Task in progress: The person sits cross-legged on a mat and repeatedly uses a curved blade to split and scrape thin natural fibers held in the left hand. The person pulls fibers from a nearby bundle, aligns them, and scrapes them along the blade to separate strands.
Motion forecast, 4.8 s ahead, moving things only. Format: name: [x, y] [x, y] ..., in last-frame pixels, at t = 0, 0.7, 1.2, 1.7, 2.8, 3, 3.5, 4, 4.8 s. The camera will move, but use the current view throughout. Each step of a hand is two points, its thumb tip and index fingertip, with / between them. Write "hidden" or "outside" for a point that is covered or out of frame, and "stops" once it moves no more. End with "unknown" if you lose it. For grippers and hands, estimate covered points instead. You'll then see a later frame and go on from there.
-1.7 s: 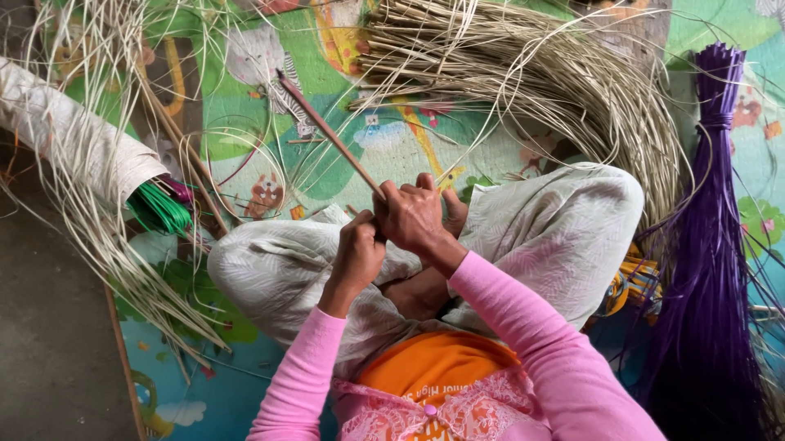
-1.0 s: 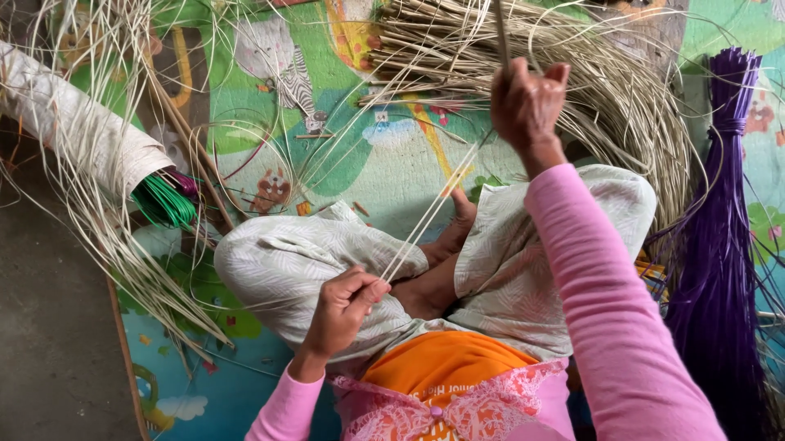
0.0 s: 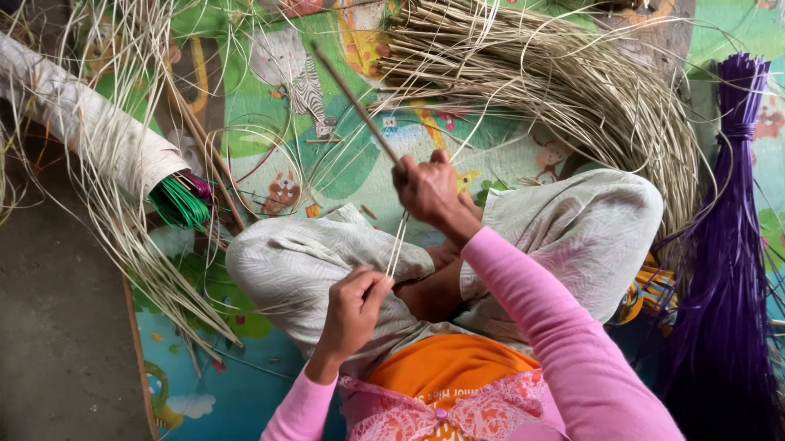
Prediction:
flat wooden scraping blade: [359, 110] [536, 17] [371, 213] [509, 50] [475, 111] [436, 118] [430, 116] [439, 143] [483, 175]
small bunch of pale fiber strands: [399, 243] [416, 257] [386, 282] [403, 262] [328, 154] [315, 160] [328, 224] [348, 240] [369, 231]
left hand: [388, 280]/[386, 294] [331, 363]/[329, 378] [369, 264]/[372, 270] [370, 320]/[371, 333] [308, 182]/[308, 186] [336, 176]/[340, 185] [295, 232]/[303, 227] [120, 396]/outside [367, 202]/[368, 220]
right hand: [395, 171]/[406, 184] [539, 59]/[545, 81] [398, 257]/[407, 265] [469, 123]/[451, 140] [450, 179]/[449, 185] [412, 187]/[414, 186] [376, 189]/[380, 194] [376, 205]/[377, 211] [377, 225]/[377, 228]

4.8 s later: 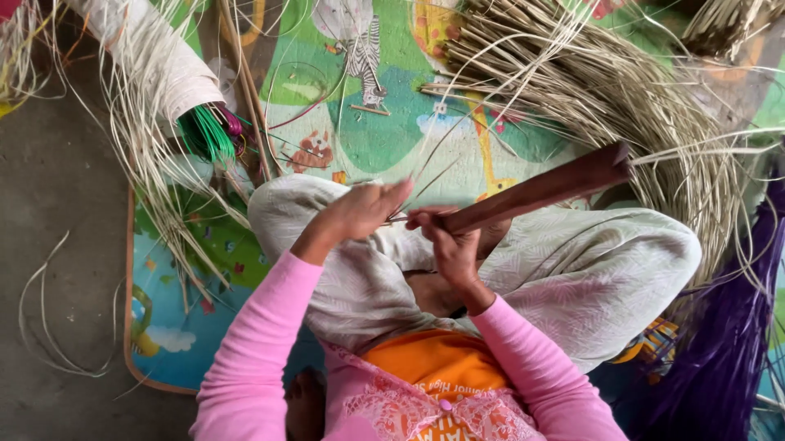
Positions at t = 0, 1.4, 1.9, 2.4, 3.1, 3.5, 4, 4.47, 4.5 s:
flat wooden scraping blade: [537, 191] [343, 187] [405, 111] [535, 62] [346, 155] [463, 68] [393, 120] [336, 158] [343, 152]
small bunch of pale fiber strands: [405, 218] [398, 242] [413, 224] [424, 238] [396, 244] [421, 236] [405, 234] [393, 245] [393, 245]
left hand: [415, 189]/[404, 206] [395, 246]/[392, 255] [408, 248]/[399, 268] [393, 278]/[386, 303] [399, 254]/[396, 272] [399, 279]/[388, 304] [400, 257]/[391, 279] stops
right hand: [414, 213]/[413, 217] [390, 227]/[404, 227] [427, 177]/[434, 193] [518, 127]/[524, 142] [396, 216]/[404, 221] [471, 147]/[478, 160] [428, 206]/[426, 208] [391, 225]/[399, 227] [394, 219]/[402, 221]

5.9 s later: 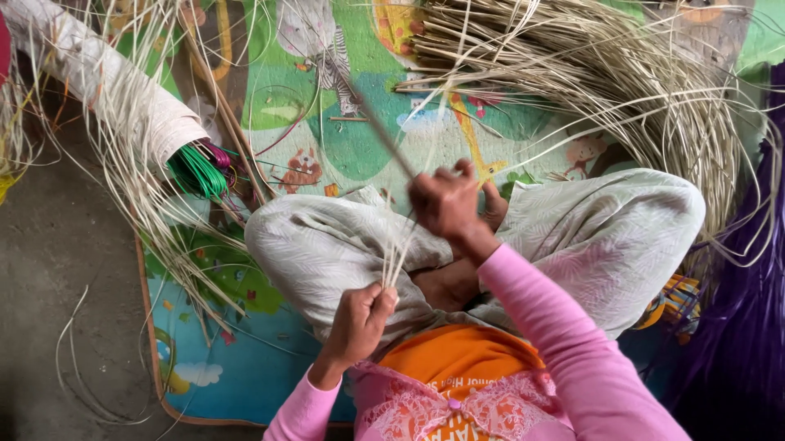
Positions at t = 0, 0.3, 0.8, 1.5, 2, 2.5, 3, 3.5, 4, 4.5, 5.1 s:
flat wooden scraping blade: [378, 127] [473, 57] [443, 92] [475, 74] [507, 74] [382, 125] [501, 43] [402, 93] [342, 140] [515, 46] [437, 71]
small bunch of pale fiber strands: [396, 255] [410, 250] [360, 219] [454, 223] [457, 210] [414, 219] [439, 219] [419, 228] [394, 235] [440, 243] [334, 251]
left hand: [389, 291]/[382, 313] [377, 316]/[355, 338] [440, 233]/[443, 221] [447, 230]/[449, 229] [438, 222]/[440, 222] [415, 219]/[418, 227] [411, 264]/[408, 274] [409, 243]/[408, 245] [395, 243]/[393, 255] [398, 319]/[393, 328] [433, 202]/[431, 187]
right hand: [417, 182]/[423, 194] [481, 122]/[487, 143] [453, 178]/[467, 196] [475, 176]/[477, 195] [483, 162]/[480, 180] [421, 192]/[431, 202] [500, 100]/[503, 120] [439, 191]/[438, 194] [393, 206]/[402, 210] [500, 102]/[502, 123] [440, 160]/[460, 174]

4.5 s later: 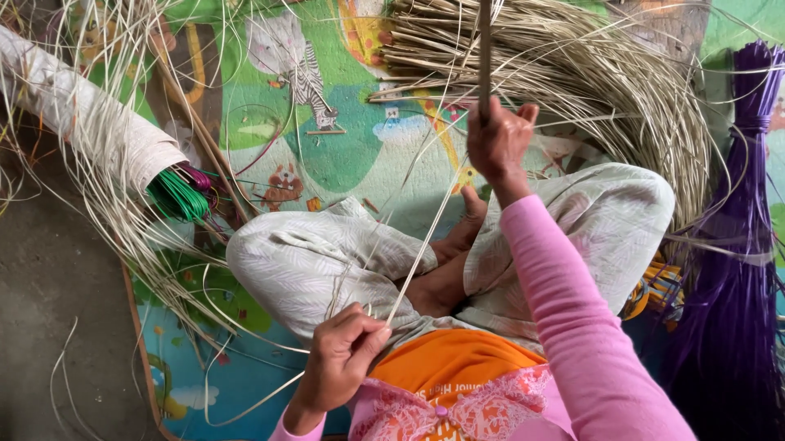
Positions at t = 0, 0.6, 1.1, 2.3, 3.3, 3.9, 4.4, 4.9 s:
flat wooden scraping blade: [485, 49] [409, 78] [666, 19] [443, 61] [307, 152] [415, 69] [459, 62] [346, 115]
small bunch of pale fiber strands: [424, 247] [321, 263] [421, 200] [417, 222] [361, 251] [393, 256] [376, 237] [385, 220]
left hand: [387, 327]/[383, 337] [414, 208]/[410, 193] [388, 221]/[390, 233] [396, 266]/[394, 283] [368, 261]/[363, 275] [369, 326]/[363, 346] [207, 267]/[186, 271] [386, 232]/[386, 232]
right hand: [474, 104]/[478, 125] [420, 165]/[441, 178] [645, 51]/[649, 67] [450, 121]/[457, 134] [361, 244]/[375, 249] [419, 137]/[423, 156] [458, 128]/[457, 144] [386, 195]/[399, 199]

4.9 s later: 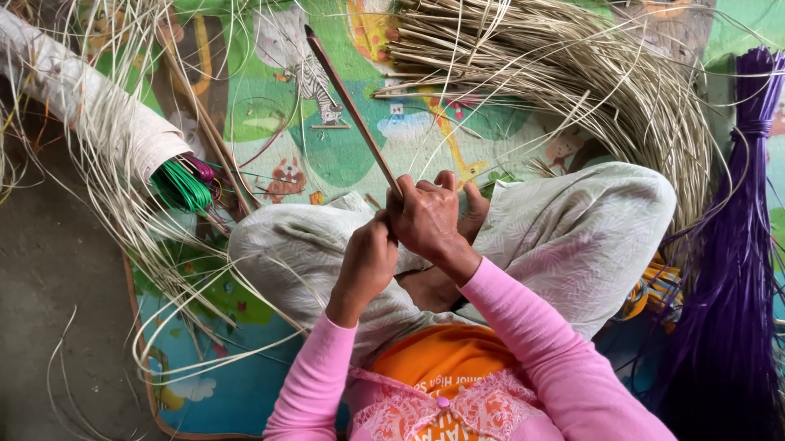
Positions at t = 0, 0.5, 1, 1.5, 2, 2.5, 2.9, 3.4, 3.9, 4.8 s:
flat wooden scraping blade: [355, 115] [353, 119] [506, 35] [348, 121] [395, 76] [508, 45] [346, 148] [442, 80] [364, 101] [414, 59]
small bunch of pale fiber strands: [390, 220] [392, 224] [423, 219] [395, 239] [403, 243] [397, 253] [372, 259] [387, 266] [386, 233] [421, 217]
left hand: [391, 232]/[391, 232] [395, 228]/[396, 239] [386, 269]/[393, 282] [388, 251]/[387, 264] [393, 276]/[392, 298] [343, 301]/[340, 325] [374, 264]/[369, 276] [343, 349]/[325, 369] [358, 231]/[367, 200] [410, 252]/[411, 266]
right hand: [392, 195]/[405, 200] [393, 195]/[404, 203] [498, 82]/[504, 105] [419, 183]/[422, 186] [409, 163]/[418, 171] [491, 106]/[492, 123] [374, 236]/[381, 250] [434, 151]/[430, 158] [403, 182]/[411, 191] [440, 145]/[444, 154]

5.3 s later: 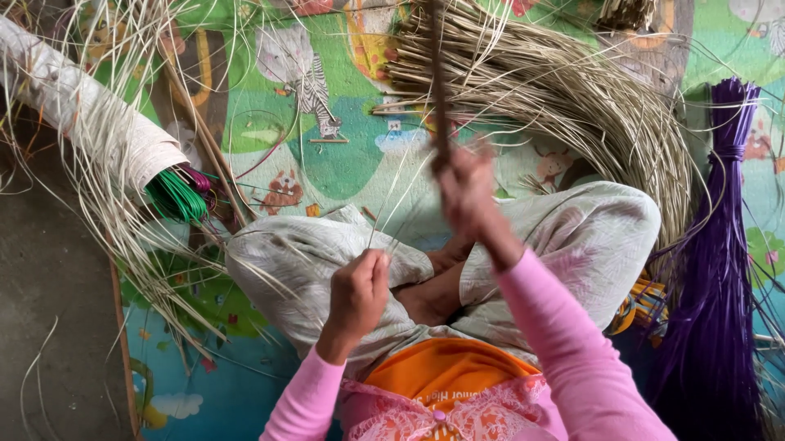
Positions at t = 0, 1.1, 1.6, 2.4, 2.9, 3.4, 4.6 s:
flat wooden scraping blade: [438, 80] [447, 69] [540, 43] [343, 242] [325, 270] [543, 38] [512, 63]
small bunch of pale fiber strands: [395, 227] [418, 261] [433, 260] [371, 294] [366, 290] [392, 266] [355, 279]
left hand: [385, 258]/[387, 268] [394, 319]/[391, 332] [376, 351]/[374, 365] [372, 285]/[357, 304] [369, 289]/[357, 307] [363, 310]/[366, 327] outside/[8, 413]
right hand: [437, 159]/[440, 164] [455, 129]/[461, 148] [531, 82]/[529, 103] [364, 268]/[347, 247] [367, 268]/[369, 269] [523, 76]/[513, 108] [470, 129]/[468, 135]

